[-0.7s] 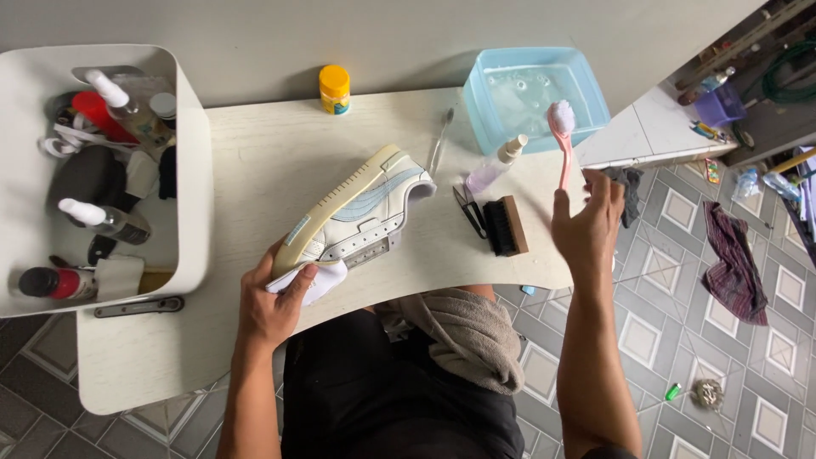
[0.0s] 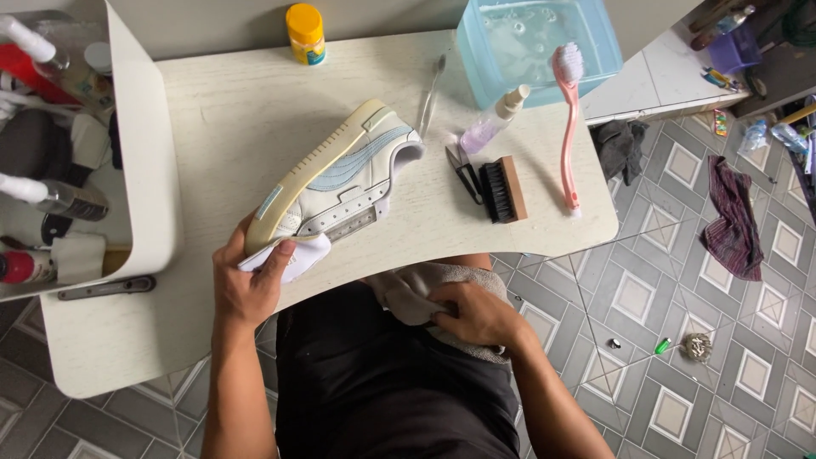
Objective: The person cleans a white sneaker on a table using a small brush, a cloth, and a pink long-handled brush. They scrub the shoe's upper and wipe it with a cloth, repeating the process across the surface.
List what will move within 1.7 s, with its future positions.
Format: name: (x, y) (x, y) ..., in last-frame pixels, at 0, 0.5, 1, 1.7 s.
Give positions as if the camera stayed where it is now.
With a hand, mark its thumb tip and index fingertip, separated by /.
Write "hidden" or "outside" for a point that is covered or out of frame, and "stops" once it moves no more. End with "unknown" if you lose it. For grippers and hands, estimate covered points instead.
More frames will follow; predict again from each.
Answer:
gray cloth towel: (433, 300) (432, 272) (373, 271) (378, 274)
right hand: (436, 319)/(430, 315) (463, 280)/(460, 235) (352, 280)/(331, 256) (350, 289)/(333, 260)

